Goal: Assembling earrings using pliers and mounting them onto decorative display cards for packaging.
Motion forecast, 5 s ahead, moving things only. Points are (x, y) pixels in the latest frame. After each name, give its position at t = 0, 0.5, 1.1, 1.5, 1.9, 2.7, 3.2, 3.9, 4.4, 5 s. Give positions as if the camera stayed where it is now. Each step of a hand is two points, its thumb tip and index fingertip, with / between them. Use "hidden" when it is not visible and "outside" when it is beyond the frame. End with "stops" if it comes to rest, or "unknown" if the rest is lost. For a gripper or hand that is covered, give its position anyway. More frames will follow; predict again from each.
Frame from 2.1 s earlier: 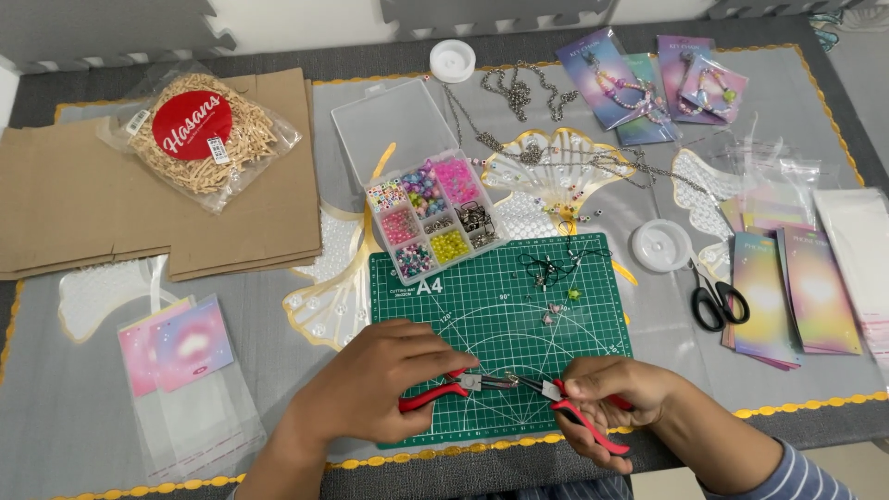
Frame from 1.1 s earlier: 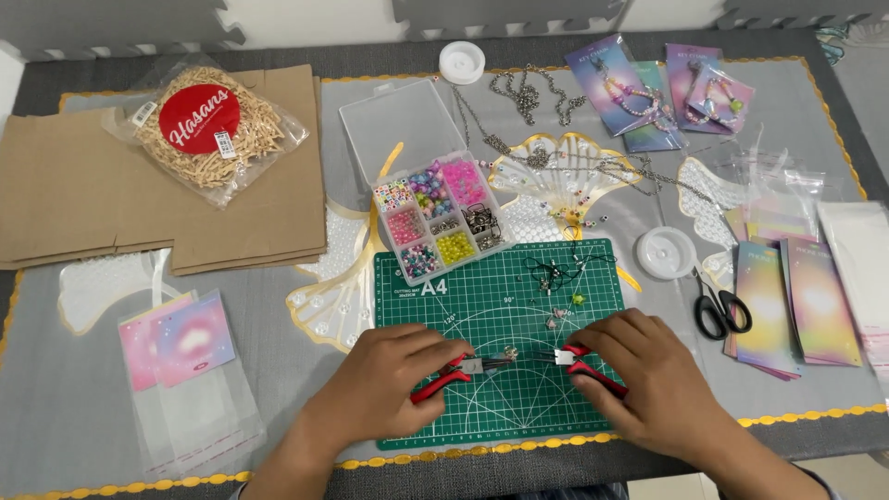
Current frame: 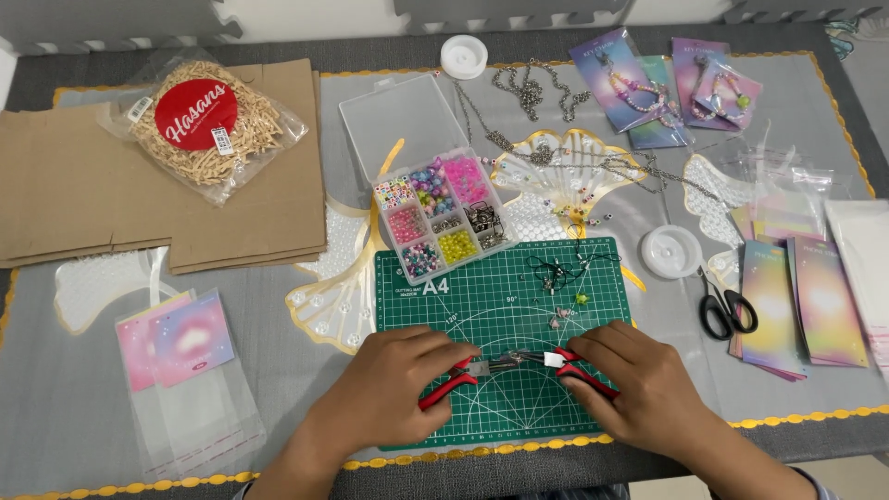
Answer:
red-handled pliers: (461, 374) (460, 378) (463, 376) (464, 378) (464, 378) (460, 377) (458, 381) (455, 379) (456, 379) (452, 389)
red-handled pliers: (569, 365) (566, 364) (562, 366) (562, 369) (563, 369) (566, 376) (564, 383) (558, 381) (557, 382) (559, 393)
colorful beaded loop charm: (514, 358) (510, 362) (508, 365) (507, 365) (507, 365) (506, 363) (507, 373) (501, 375) (501, 375) (500, 385)
left hand: (450, 397)/(478, 352) (448, 402)/(477, 357) (444, 401)/(477, 364) (447, 402)/(480, 369) (446, 402)/(481, 369) (443, 400)/(486, 373) (447, 409)/(485, 385) (442, 410)/(481, 381) (444, 412)/(482, 382) (429, 410)/(476, 391)
right hand: (564, 381)/(566, 349) (562, 376)/(559, 347) (558, 371)/(566, 345) (561, 371)/(570, 346) (561, 370)/(570, 346) (561, 384)/(567, 358) (562, 394)/(574, 361) (564, 395)/(576, 360) (558, 393)/(575, 367) (560, 404)/(569, 373)

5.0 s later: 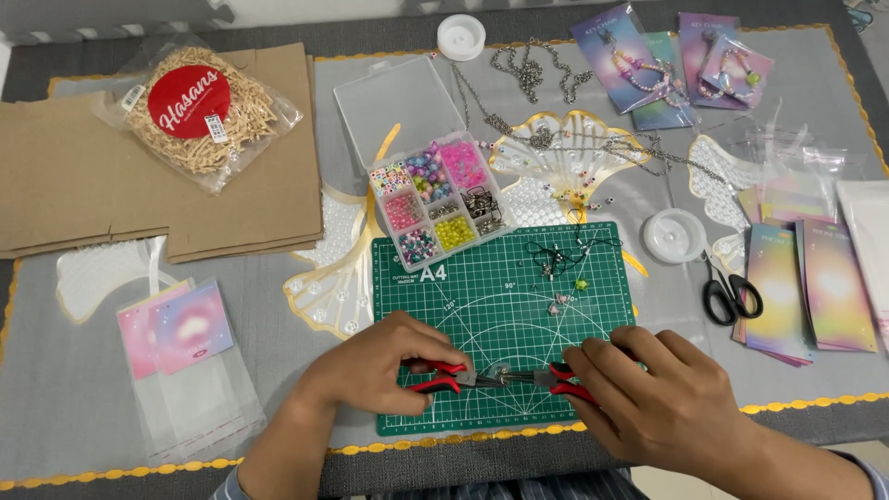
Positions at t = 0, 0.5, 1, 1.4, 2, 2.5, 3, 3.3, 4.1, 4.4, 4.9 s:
red-handled pliers: (450, 376) (450, 378) (447, 357) (454, 360) (419, 350) (427, 331) (424, 323) stops
red-handled pliers: (560, 381) (560, 382) (586, 335) (599, 345) (591, 345) (591, 345) (591, 345) (591, 345) (591, 345) (591, 345) (614, 332)
colorful beaded loop charm: (499, 372) (497, 374) (493, 349) (503, 352) (509, 330) (516, 377) (507, 322) (507, 309) (502, 340) stops
left hand: (428, 397)/(475, 378) (427, 399)/(474, 380) (434, 385)/(470, 357) (444, 394)/(488, 354) (416, 389)/(432, 332) (437, 353)/(413, 320) (449, 344)/(412, 306) (527, 400)/(522, 352) (501, 425)/(507, 384) (444, 405)/(392, 324) (436, 388)/(400, 320)
right hand: (560, 391)/(569, 360) (562, 393)/(565, 355) (585, 346)/(577, 312) (570, 364)/(551, 330) (516, 352)/(510, 339) (530, 346)/(513, 348) (500, 264)/(492, 270) (499, 263)/(489, 266) (513, 284)/(495, 284) (612, 379)/(595, 304) (611, 374)/(634, 323)

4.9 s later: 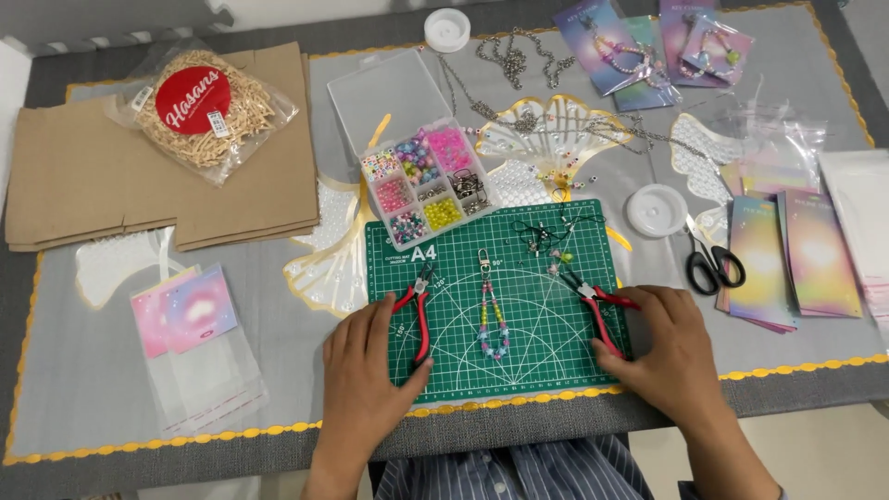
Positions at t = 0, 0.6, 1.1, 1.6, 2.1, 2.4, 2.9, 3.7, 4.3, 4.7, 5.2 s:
stack of pastel display cards: (789, 260) (789, 260) (789, 260) (789, 260) (793, 240) (814, 252) (806, 249) (832, 263) (803, 253) (795, 248) (774, 240)
left hand: (429, 361)/(392, 296) (430, 358)/(395, 298) (566, 394)/(560, 342) (754, 396)/(762, 356) (796, 322)/(823, 285) (795, 327)/(819, 281) (802, 326)/(809, 282) (776, 352)/(778, 306) (791, 348)/(808, 313) (810, 353)/(817, 316) (814, 356)/(809, 311)
right hand: (596, 344)/(617, 295) (575, 335)/(612, 290) (760, 328)/(759, 315) (803, 297)/(818, 283) (779, 306)/(810, 278) (809, 314)/(851, 277) (795, 322)/(843, 266) (844, 308)/outside (785, 314)/(857, 260) (785, 314)/(863, 245) (776, 284)/(819, 256)

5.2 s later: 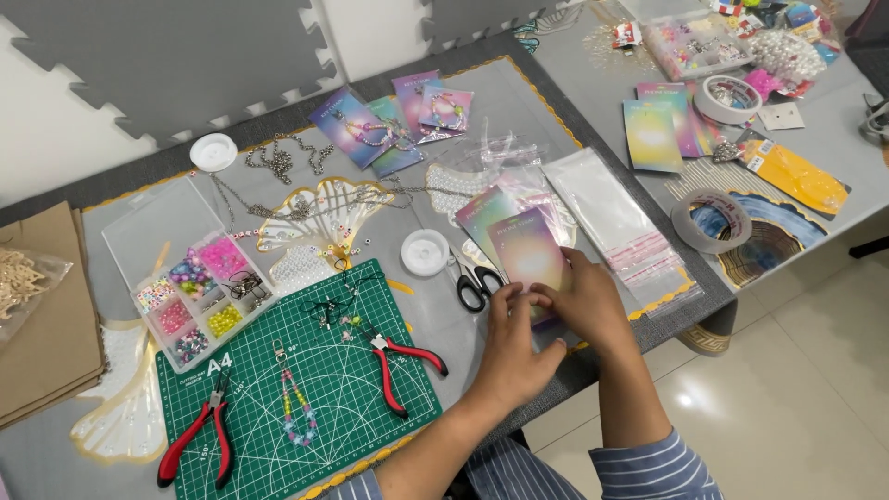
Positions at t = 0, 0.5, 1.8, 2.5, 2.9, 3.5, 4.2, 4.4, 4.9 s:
stack of pastel display cards: (522, 250) (524, 247) (545, 247) (543, 250) (545, 247) (550, 253) (573, 250) stops
left hand: (560, 344)/(549, 305) (558, 346)/(543, 310) (487, 294)/(476, 275) (495, 304)/(465, 275) (495, 300)/(457, 274) (485, 285)/(479, 274) (476, 293)/(479, 282) (475, 290)/(474, 274) (469, 289)/(469, 276)
right hand: (531, 288)/(563, 251) (534, 287)/(568, 254) (570, 267)/(574, 245) (585, 268)/(585, 256) (582, 266)/(585, 251) (589, 265)/(588, 250) (615, 268)/(626, 251) (626, 272)/(634, 256) (629, 271)/(629, 253)

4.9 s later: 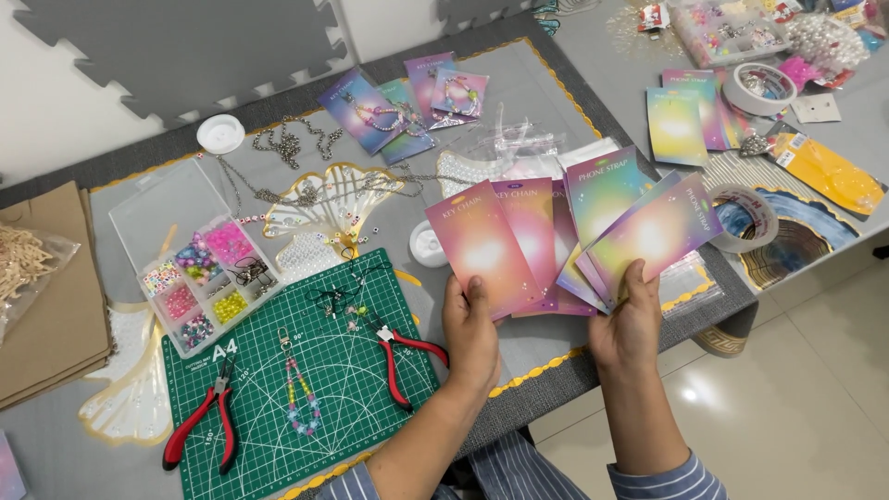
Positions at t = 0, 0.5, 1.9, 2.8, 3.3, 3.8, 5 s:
stack of pastel display cards: (594, 242) (589, 240) (556, 234) (595, 236) (572, 231) (536, 250) (533, 246)
pink key chain display card: (531, 236) hidden hidden (517, 255) (446, 278) (231, 386) (232, 409)
left hand: (478, 279)/(479, 265) (489, 284)/(490, 269) (478, 284)/(489, 277) (516, 276)/(501, 264) (455, 303)/(451, 297) (235, 415)/(207, 381) (213, 440)/(184, 384)
right hand: (645, 264)/(646, 246) (616, 270)/(640, 251) (590, 251)/(614, 229) (580, 274)/(603, 251) (577, 256)/(628, 223) (555, 271)/(588, 227) (289, 341)/(289, 329)

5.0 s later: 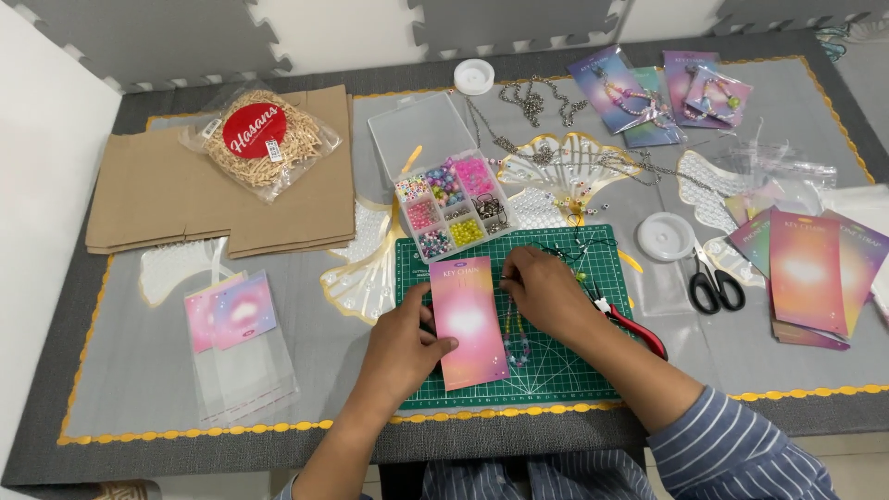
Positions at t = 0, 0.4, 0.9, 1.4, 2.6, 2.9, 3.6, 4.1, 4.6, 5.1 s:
colorful beaded loop charm: (515, 333) (530, 301) (522, 289) (520, 296) (514, 294) (515, 304) (508, 281) (519, 300) (514, 306) (519, 278)
pink key chain display card: (468, 322) (486, 295) (497, 287) (496, 278) (508, 266) (506, 274) (508, 273) (510, 281) (501, 282) (519, 268)
left hand: (454, 342)/(427, 286) (475, 318)/(452, 276) (487, 259)/(481, 250) (489, 265)/(486, 247) (497, 272)/(502, 274) (498, 266)/(504, 262) (498, 273)/(504, 275) (512, 285)/(519, 277) (507, 281)/(506, 279) (506, 280)/(517, 268)
right hand: (510, 281)/(509, 272) (505, 281)/(513, 268) (517, 278)/(527, 261) (506, 284)/(518, 260) (511, 275)/(515, 260) (517, 278)/(512, 267) (506, 280)/(507, 265) (519, 280)/(517, 274) (515, 289)/(513, 285) (517, 276)/(538, 282)

